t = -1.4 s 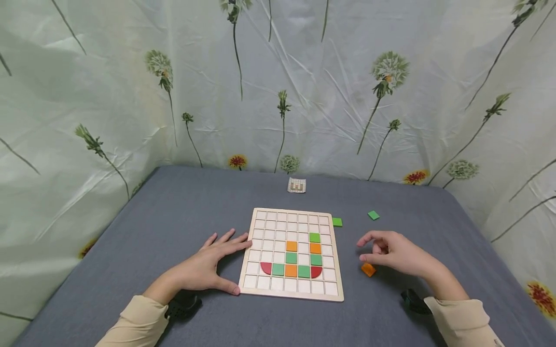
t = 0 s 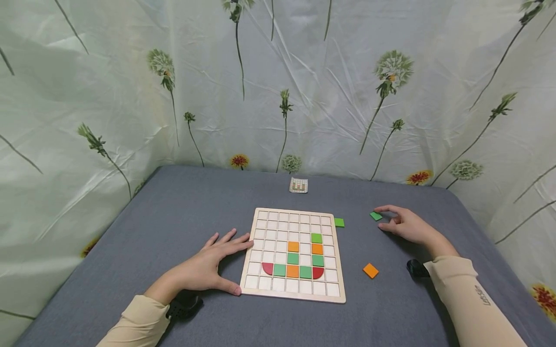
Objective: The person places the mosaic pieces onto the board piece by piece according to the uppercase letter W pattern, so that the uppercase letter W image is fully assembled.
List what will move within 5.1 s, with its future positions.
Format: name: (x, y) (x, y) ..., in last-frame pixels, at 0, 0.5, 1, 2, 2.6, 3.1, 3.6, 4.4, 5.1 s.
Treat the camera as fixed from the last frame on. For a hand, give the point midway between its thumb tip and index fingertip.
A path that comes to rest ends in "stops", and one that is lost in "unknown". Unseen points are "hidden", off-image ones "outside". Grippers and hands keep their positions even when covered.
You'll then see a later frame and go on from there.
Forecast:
mint green square tile: (376, 216) (377, 218) (378, 221) (378, 222) (373, 220) (357, 218) (337, 219) (313, 223) (296, 230)
right hand: (375, 219) (375, 221) (377, 224) (378, 225) (373, 223) (359, 222) (338, 224) (314, 228) (295, 235)

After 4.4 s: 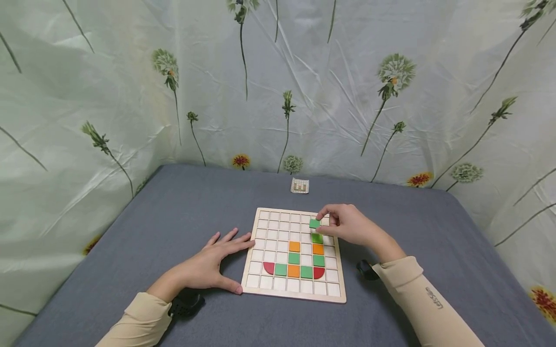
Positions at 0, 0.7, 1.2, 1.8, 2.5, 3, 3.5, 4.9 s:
mint green square tile: (314, 224) (298, 230) (286, 239) (274, 250) (269, 256) stops
right hand: (315, 228) (297, 235) (286, 244) (274, 256) (270, 260) (274, 259) (304, 254) (373, 272)

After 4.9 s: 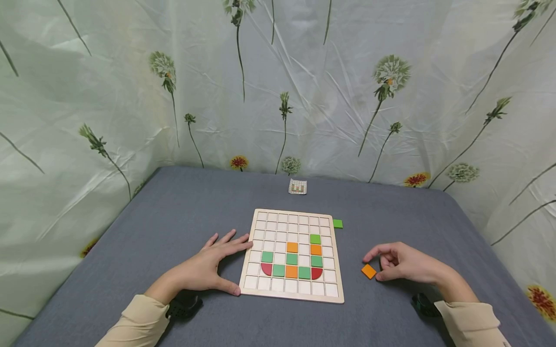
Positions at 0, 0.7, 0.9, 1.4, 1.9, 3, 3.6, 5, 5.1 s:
orange square tile: (368, 272) (367, 270) (366, 270) (363, 263) (349, 245) (306, 233) (286, 237) (268, 245) (267, 245)
right hand: (370, 272) (369, 273) (368, 272) (363, 269) (351, 250) (308, 236) (286, 241) (268, 248) (269, 248)

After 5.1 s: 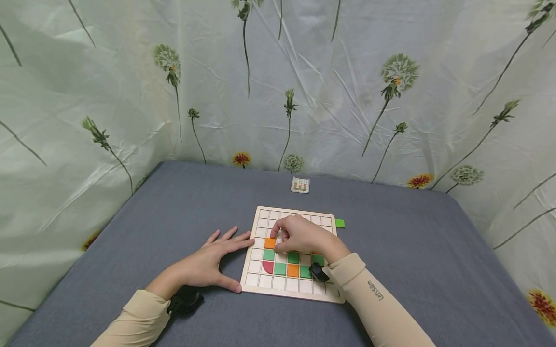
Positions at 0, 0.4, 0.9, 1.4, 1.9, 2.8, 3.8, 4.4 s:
right hand: (271, 247) (268, 247) (268, 246) (269, 246) (285, 237) (333, 226) (341, 226) (340, 226)

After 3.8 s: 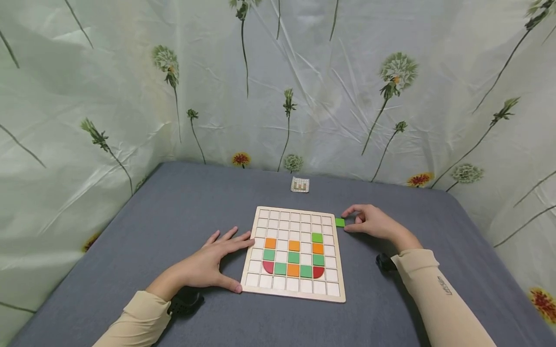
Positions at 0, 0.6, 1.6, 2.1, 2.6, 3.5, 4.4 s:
lime green square tile: (340, 222) (340, 222) (340, 219) (326, 217) (294, 224) (274, 233) (272, 232)
right hand: (341, 225) (340, 225) (342, 221) (326, 221) (295, 229) (274, 237) (272, 236)

